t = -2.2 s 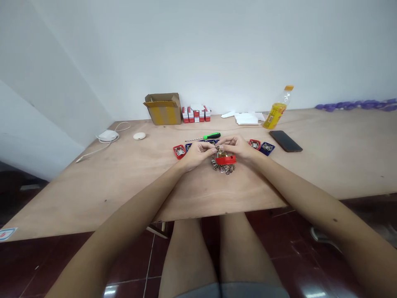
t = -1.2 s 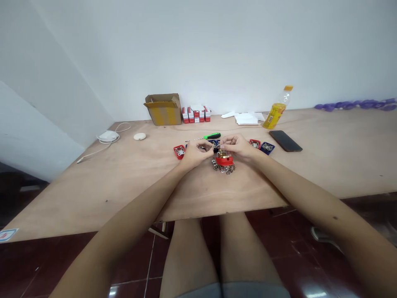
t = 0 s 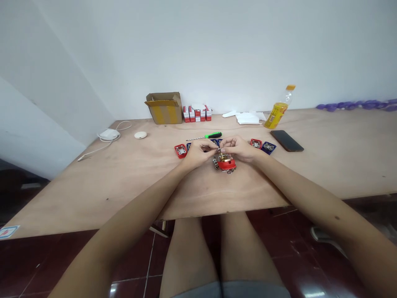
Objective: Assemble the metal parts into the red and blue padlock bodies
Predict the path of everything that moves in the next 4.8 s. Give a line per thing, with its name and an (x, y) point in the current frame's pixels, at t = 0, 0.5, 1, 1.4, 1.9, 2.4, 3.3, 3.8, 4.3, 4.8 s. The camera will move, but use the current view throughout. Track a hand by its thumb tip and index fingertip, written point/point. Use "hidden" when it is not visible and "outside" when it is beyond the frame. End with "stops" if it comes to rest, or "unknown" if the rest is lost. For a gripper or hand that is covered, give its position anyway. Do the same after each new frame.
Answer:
red padlock body with metal fittings: (226, 162) (226, 162) (226, 161) (225, 161) (222, 161) (219, 157) (215, 153) (209, 148) (211, 150) (209, 147)
left hand: (220, 151)/(219, 150) (221, 151)/(219, 150) (221, 151)/(219, 150) (219, 152)/(218, 149) (221, 150)/(218, 144) (221, 145)/(220, 142) (217, 141)/(216, 140) (213, 140)/(211, 138) (214, 141)/(213, 139) (211, 137)/(210, 134)
right hand: (220, 152)/(220, 149) (221, 151)/(221, 148) (220, 151)/(221, 148) (219, 151)/(219, 149) (219, 149)/(219, 148) (223, 146)/(220, 143) (220, 143)/(220, 143) (217, 153)/(215, 154) (215, 158)/(215, 157) (216, 169)/(215, 167)

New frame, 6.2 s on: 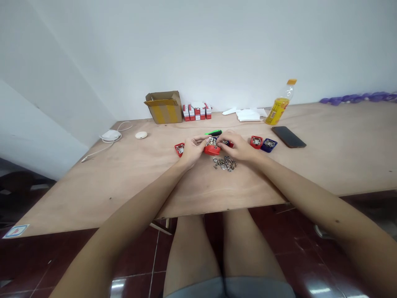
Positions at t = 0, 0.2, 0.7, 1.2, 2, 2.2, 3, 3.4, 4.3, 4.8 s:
right hand: (219, 144)/(217, 147) (220, 141)/(217, 142) (219, 141)/(214, 141) (220, 140)/(216, 140) (220, 141)/(215, 141) (220, 141)/(215, 140) (218, 144)/(214, 145) (218, 145)/(216, 147) (222, 141)/(214, 136) (220, 143)/(213, 134)

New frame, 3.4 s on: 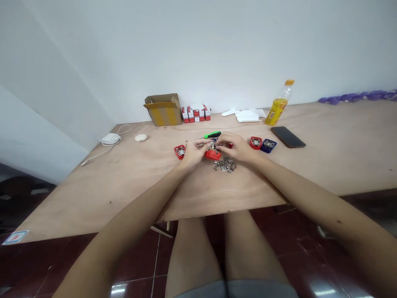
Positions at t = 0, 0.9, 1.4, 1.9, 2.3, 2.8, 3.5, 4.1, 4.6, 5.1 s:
left hand: (216, 144)/(215, 141) (217, 146)/(214, 141) (214, 143)/(213, 137) (215, 142)/(214, 135) (215, 140)/(215, 132) (215, 142)/(215, 137) (216, 141)/(216, 138) (216, 144)/(215, 139) (216, 141)/(218, 137) (215, 143)/(219, 140)
right hand: (217, 147)/(216, 149) (221, 143)/(213, 137) (220, 144)/(212, 136) (220, 144)/(213, 140) (220, 142)/(214, 138) (221, 142)/(215, 135) (220, 142)/(215, 137) (220, 143)/(217, 143) (219, 143)/(221, 145) (216, 142)/(217, 143)

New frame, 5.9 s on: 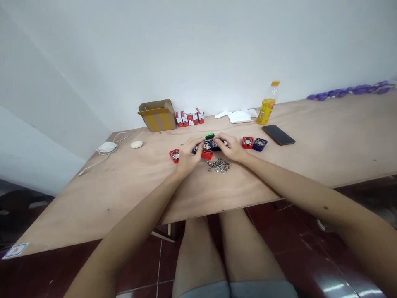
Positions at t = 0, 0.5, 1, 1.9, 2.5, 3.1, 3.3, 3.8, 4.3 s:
left hand: (204, 143)/(208, 139) (202, 141)/(205, 137) (205, 144)/(207, 140) (206, 143)/(204, 141) (205, 144)/(201, 139) (206, 144)/(202, 142) (206, 145)/(201, 145) stops
right hand: (215, 140)/(213, 143) (226, 157)/(221, 158) (222, 158)/(222, 161) (208, 141)/(206, 141) (205, 147)/(202, 147) (206, 147)/(201, 147) (205, 148)/(202, 149) stops

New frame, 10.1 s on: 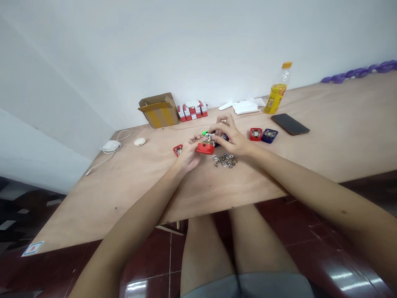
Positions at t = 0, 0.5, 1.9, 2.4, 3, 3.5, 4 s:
red padlock body with metal fittings: (205, 147) (207, 147) (213, 146) stops
left hand: (207, 139)/(198, 139) (209, 140)/(198, 139) (210, 139)/(203, 140) (212, 140)/(210, 138) stops
right hand: (214, 137)/(205, 132) (214, 138)/(206, 135) (213, 139)/(210, 139) (213, 138)/(214, 139) (212, 139)/(213, 139) (212, 137)/(213, 138) (212, 139)/(214, 141)

